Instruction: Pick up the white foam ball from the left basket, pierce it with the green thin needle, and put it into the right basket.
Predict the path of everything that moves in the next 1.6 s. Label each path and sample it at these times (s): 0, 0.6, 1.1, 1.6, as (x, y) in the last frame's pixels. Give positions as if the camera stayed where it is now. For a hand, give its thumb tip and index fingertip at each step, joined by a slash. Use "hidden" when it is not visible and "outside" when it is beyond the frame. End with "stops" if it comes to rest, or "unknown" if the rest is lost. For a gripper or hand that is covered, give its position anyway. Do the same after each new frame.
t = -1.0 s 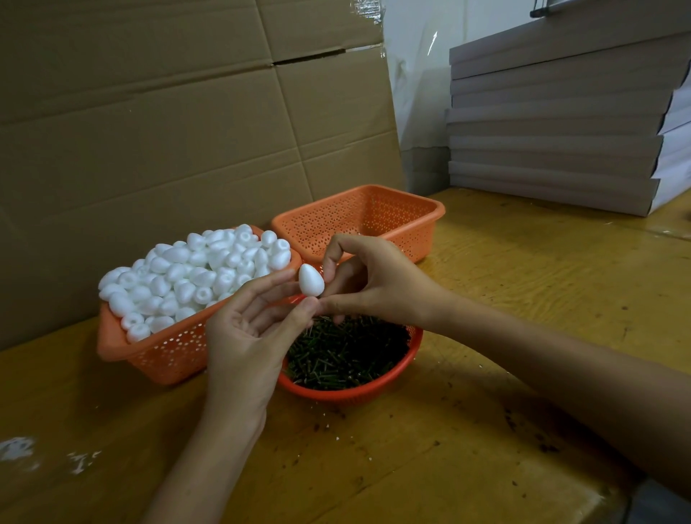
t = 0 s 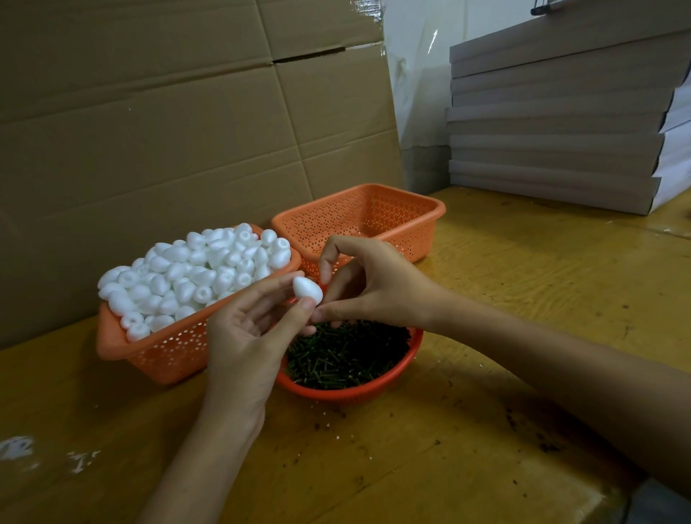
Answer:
white egg-shaped foam ball with green needle: (308, 290) (311, 292) (314, 273) (366, 229)
left hand: (310, 302)/(301, 272) (308, 302)/(301, 275) (298, 294)/(282, 264) (290, 286)/(291, 280)
right hand: (318, 310)/(329, 278) (318, 315)/(329, 280) (325, 297)/(335, 267) (374, 231)/(377, 226)

